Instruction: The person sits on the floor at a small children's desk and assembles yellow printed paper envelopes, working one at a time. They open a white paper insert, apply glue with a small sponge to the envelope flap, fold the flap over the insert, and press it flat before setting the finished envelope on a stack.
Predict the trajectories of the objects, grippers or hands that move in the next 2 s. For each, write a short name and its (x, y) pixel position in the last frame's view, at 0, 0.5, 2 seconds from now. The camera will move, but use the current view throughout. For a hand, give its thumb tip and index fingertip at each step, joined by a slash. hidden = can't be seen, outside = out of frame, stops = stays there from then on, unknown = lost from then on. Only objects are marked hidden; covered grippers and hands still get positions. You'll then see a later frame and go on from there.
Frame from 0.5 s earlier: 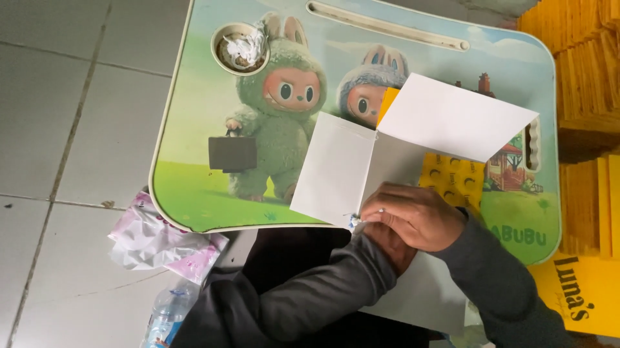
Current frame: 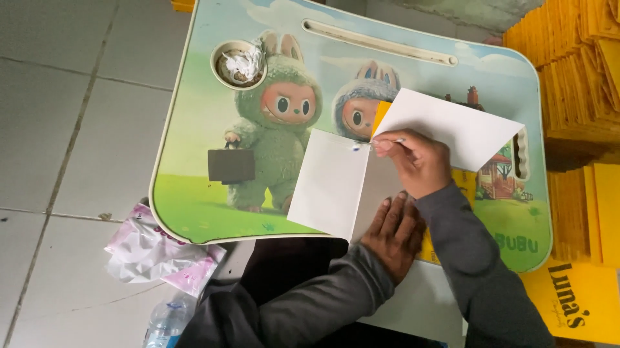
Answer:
yellow printed paper envelope with white flaps: (397, 198) (400, 196) (445, 207)
small glue applicator: (368, 146) (386, 147) (462, 181)
left hand: (426, 227)/(422, 213) (409, 235)/(420, 210) (420, 271)/(421, 183)
right hand: (384, 141)/(376, 139) (414, 145)/(409, 141) (509, 180)/(498, 179)

